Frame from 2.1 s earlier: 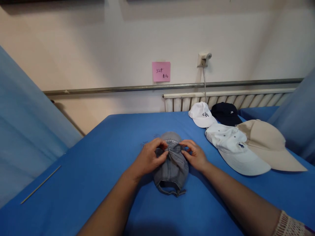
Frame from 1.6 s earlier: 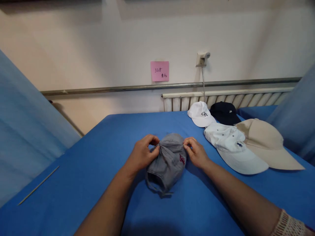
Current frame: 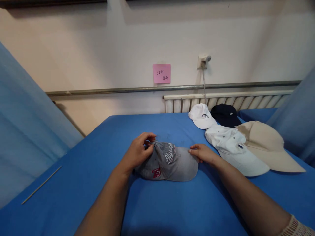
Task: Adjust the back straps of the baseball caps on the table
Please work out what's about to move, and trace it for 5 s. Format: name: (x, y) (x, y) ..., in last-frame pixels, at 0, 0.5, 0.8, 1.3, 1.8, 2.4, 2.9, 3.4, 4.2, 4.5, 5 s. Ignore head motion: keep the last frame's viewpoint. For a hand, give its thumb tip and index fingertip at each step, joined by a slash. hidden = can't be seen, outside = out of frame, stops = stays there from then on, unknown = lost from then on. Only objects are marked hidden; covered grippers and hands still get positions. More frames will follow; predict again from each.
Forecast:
gray cap with white lettering: (166, 162) (166, 162) (167, 157) (168, 154) (167, 157) (171, 142) (192, 131) (194, 131) stops
left hand: (153, 144)/(157, 139) (155, 149)/(157, 145) (152, 142)/(154, 140) (150, 138)/(152, 135) (150, 137)/(149, 133) (149, 136)/(146, 130) (162, 149)/(164, 145) (165, 151)/(167, 146) stops
right hand: (188, 151)/(189, 150) (188, 149)/(190, 150) (187, 151)/(188, 151) (188, 151)/(189, 152) (186, 153)/(187, 154) (191, 146)/(193, 146) (205, 142)/(208, 140) (206, 145)/(208, 142) (205, 145)/(209, 144) stops

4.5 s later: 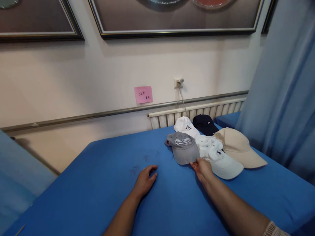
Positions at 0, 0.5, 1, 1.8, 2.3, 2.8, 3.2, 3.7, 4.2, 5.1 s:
gray cap with white lettering: (183, 147) (183, 148) (182, 150) (182, 150) (182, 150) (182, 150) (182, 150) (182, 150) (182, 150) (169, 163)
left hand: (156, 174)/(158, 168) (155, 174)/(157, 169) (154, 175)/(157, 170) (166, 178)/(161, 163) (148, 162)/(112, 154) (147, 151)/(126, 138) (148, 151)/(129, 139) (152, 150)/(134, 137) (161, 169)/(156, 155) (145, 161)/(153, 160)
right hand: (194, 158)/(197, 157) (194, 158)/(197, 158) (197, 168)/(200, 166) (201, 162)/(200, 149) (195, 152)/(218, 130) (190, 137)/(197, 119) (187, 141)/(193, 122) unknown

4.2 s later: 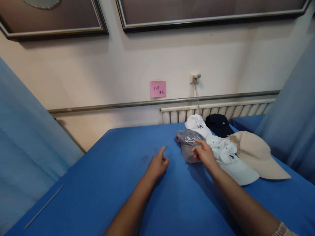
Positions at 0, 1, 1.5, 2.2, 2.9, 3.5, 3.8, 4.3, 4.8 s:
gray cap with white lettering: (190, 144) (177, 157) (184, 157) stops
left hand: (169, 160)/(165, 148) (154, 151)/(162, 151) (167, 159)/(170, 156) (169, 161)/(169, 158) (168, 159)/(167, 151) (172, 164)/(172, 158) stops

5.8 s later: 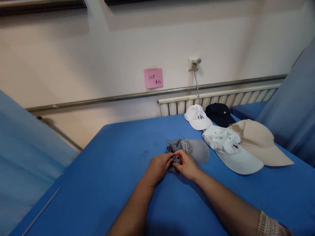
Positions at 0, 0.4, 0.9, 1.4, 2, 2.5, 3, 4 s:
left hand: (172, 160)/(176, 156) (174, 164)/(179, 157) (174, 163)/(177, 161) (171, 161)/(173, 160) (172, 158)/(172, 156) (173, 163)/(178, 160) (171, 159)/(174, 156) (158, 150)/(159, 151)
right hand: (174, 164)/(173, 156) (176, 164)/(173, 149) (177, 164)/(173, 150) (176, 164)/(171, 151) (177, 163)/(172, 150) (177, 163)/(174, 149) (176, 164)/(172, 151) (172, 170)/(169, 166)

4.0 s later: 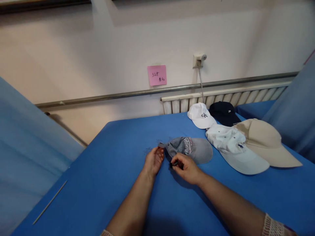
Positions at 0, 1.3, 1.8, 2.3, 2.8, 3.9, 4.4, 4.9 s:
gray cap with white lettering: (188, 149) (165, 142) (149, 145) (135, 148) (131, 153) stops
pale blue baseball cap: (235, 148) (235, 148) (235, 148) (235, 148) (227, 144) (192, 150) (194, 149) (195, 150)
left hand: (161, 147)/(161, 148) (158, 147)/(155, 141) unknown
right hand: (175, 167)/(172, 163) (179, 154)/(179, 152) (180, 154)/(180, 153) (191, 146)/(192, 144) (230, 143)/(233, 133) (178, 162)/(177, 157) (181, 159)/(180, 161) (178, 161)/(178, 163)

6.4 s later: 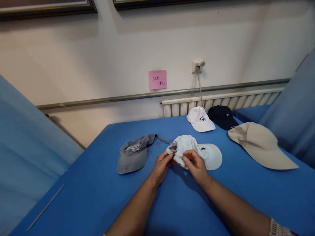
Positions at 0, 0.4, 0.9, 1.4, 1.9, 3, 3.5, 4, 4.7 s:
pale blue baseball cap: (194, 152) (197, 153) (193, 153) (187, 156) (182, 136) (132, 151) stops
beige long-brimmed cap: (261, 145) (261, 145) (261, 145) (261, 145) (261, 145) (261, 145) (261, 145) (260, 139) (196, 153)
left hand: (175, 155)/(177, 152) (179, 159)/(178, 158) (158, 150)/(159, 150) (166, 153)/(163, 152) (171, 154)/(171, 154) (117, 164)/(112, 161) (182, 168)/(183, 163) (193, 170)/(197, 168) (170, 151)/(177, 150)
right hand: (184, 159)/(183, 156) (179, 162)/(178, 159) (177, 166)/(178, 164) (206, 143)/(207, 143) (201, 143)/(200, 137) (182, 159)/(182, 158) (225, 151)/(227, 150) (280, 158)/(284, 159) (221, 149)/(221, 150)

